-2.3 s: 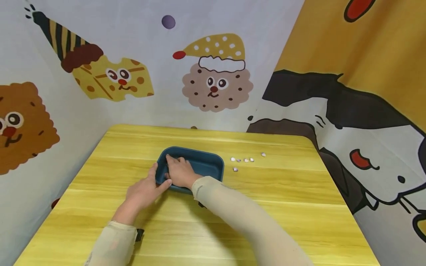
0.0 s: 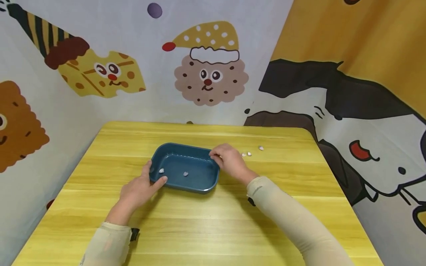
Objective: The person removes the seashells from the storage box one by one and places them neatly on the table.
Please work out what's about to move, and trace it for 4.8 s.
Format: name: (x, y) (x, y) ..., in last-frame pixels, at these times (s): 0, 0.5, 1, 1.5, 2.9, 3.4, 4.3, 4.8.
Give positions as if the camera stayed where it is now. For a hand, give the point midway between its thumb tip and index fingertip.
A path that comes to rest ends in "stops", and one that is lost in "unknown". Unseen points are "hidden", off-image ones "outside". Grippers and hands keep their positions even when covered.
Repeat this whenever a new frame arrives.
small white seashell: hidden hidden hidden hidden hidden (233, 141) (264, 158) (264, 155)
right hand: (211, 157) (207, 160) (207, 162) (207, 162) (205, 161) (234, 143) (266, 158) (269, 155)

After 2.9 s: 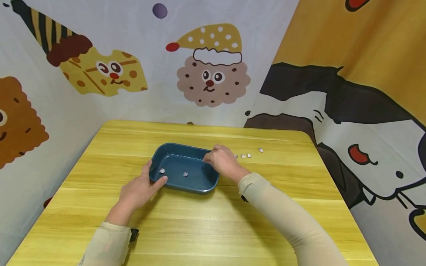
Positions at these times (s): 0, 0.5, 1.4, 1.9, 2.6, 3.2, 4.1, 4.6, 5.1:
small white seashell: hidden (234, 142) (264, 160) (264, 157) (264, 153) stops
right hand: (206, 161) (235, 144) (266, 160) (269, 156) (207, 159) (184, 177) stops

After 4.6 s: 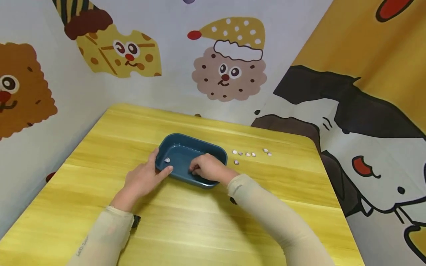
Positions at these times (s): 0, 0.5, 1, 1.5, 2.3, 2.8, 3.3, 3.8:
right hand: (192, 173) (192, 170) (265, 149) (293, 166) (276, 156) (266, 152) unknown

